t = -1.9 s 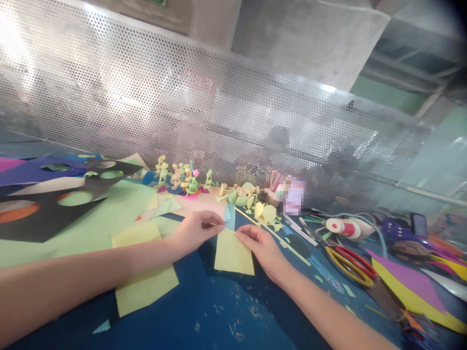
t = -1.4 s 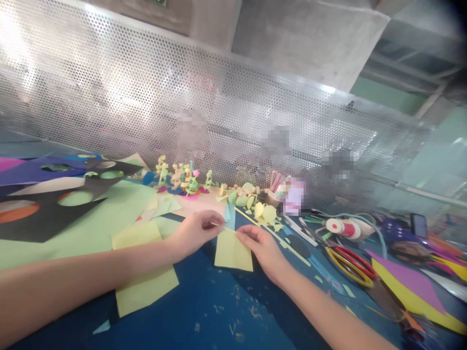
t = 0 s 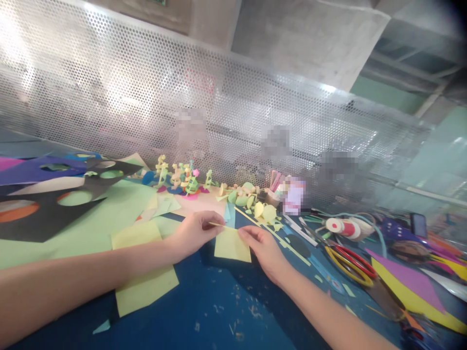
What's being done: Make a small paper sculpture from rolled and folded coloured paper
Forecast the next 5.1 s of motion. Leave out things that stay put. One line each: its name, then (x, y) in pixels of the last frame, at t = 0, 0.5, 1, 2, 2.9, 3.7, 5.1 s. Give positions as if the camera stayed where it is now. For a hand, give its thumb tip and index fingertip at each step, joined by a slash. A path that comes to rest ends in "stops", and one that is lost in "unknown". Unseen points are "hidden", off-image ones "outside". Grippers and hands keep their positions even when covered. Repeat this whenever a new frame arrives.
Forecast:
left hand: (223, 228)/(224, 228) (223, 227)/(224, 226) (226, 230)/(226, 229) (225, 232)/(225, 234) (224, 233)/(226, 234) (228, 236)/(228, 238) (225, 224)/(225, 234)

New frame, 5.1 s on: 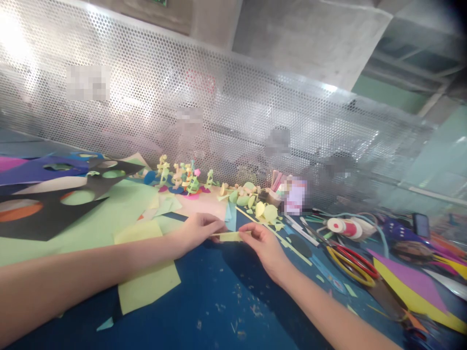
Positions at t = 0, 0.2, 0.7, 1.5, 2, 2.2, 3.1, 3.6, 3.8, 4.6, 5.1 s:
left hand: (226, 223)/(226, 233) (228, 232)/(227, 236) (227, 237)/(229, 236) (225, 234)/(224, 242) (225, 237)/(226, 241) (226, 235)/(228, 233) (225, 230)/(226, 233) (222, 233)/(227, 235) (223, 234)/(228, 236) (225, 219)/(226, 234) (223, 223)/(223, 226)

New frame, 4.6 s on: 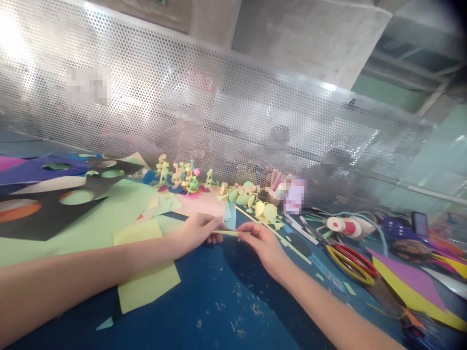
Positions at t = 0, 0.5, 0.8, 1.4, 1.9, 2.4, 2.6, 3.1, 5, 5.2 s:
light yellow-green paper piece: (229, 233) (230, 231) (230, 229) (231, 235) (232, 238) (233, 231) (234, 232) (233, 232) (225, 222) (237, 235)
left hand: (225, 218)/(226, 234) (223, 222)/(223, 225) (223, 224)/(225, 225) (227, 236)/(228, 238) (229, 238)/(232, 243) (225, 231)/(225, 240) (225, 231)/(225, 241) (224, 231)/(226, 239) (231, 221)/(229, 223) (244, 237)/(241, 238)
right hand: (240, 233)/(239, 232) (240, 232)/(240, 230) (240, 232)/(240, 230) (239, 233)/(238, 232) (236, 237)/(235, 235) (295, 202)/(297, 194) unknown

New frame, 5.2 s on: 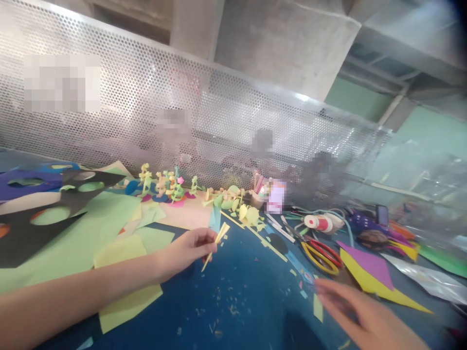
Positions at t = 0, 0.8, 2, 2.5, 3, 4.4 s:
light yellow-green paper piece: (215, 246) (223, 288) (215, 277) (213, 276) (215, 281) (214, 281)
blue hot glue gun: (368, 321) (368, 321) (368, 321) (353, 307) (328, 284) (270, 269)
left hand: (220, 247)/(219, 248) (231, 281)/(229, 289) (226, 263)/(227, 260) (224, 263)/(226, 261) (226, 267)/(229, 265) (225, 270)/(227, 266)
right hand: (307, 301)/(299, 284) (231, 270)/(228, 274) unknown

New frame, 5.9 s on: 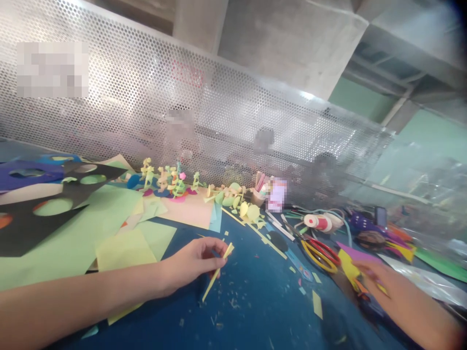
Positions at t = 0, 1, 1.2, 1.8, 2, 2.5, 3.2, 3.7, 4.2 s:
light yellow-green paper piece: (217, 272) (215, 267) (215, 267) (215, 273) (215, 273) (220, 270) (223, 272) (221, 271) (221, 261)
left hand: (228, 261)/(230, 259) (228, 258)/(231, 260) (227, 258)/(231, 260) (227, 263)/(228, 263) (227, 263)/(228, 264) (228, 256)/(230, 267) (231, 268)/(227, 276) (227, 273)/(229, 277) (223, 266)/(225, 263)
right hand: (342, 268)/(335, 261) (230, 245)/(224, 244) (230, 245)/(223, 244) (229, 248)/(227, 252) (228, 249)/(227, 254) (232, 245)/(231, 248) (233, 244)/(231, 248) (232, 243)/(229, 247) (235, 240)/(229, 241)

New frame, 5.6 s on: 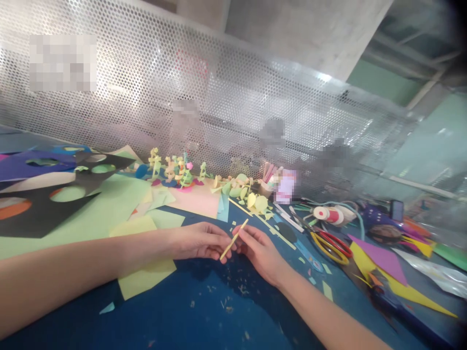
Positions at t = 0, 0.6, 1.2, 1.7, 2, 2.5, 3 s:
light yellow-green paper piece: (233, 240) (235, 239) (259, 213) (299, 229) (305, 225) (255, 237) (249, 229)
black paper disc: (286, 232) (286, 232) (286, 229) (285, 228) (290, 226) (240, 245) (230, 254)
left hand: (234, 243)/(237, 250) (234, 245)/(236, 249) (234, 236)/(238, 247) (235, 239)/(238, 249) (235, 239)/(238, 247) (234, 261)/(240, 248) (233, 265)/(235, 249)
right hand: (241, 230)/(233, 231) (241, 227)/(234, 231) (263, 215)/(258, 214) (290, 237)/(295, 232) (292, 231)/(296, 224) (253, 257)/(243, 236) (246, 228)/(241, 239)

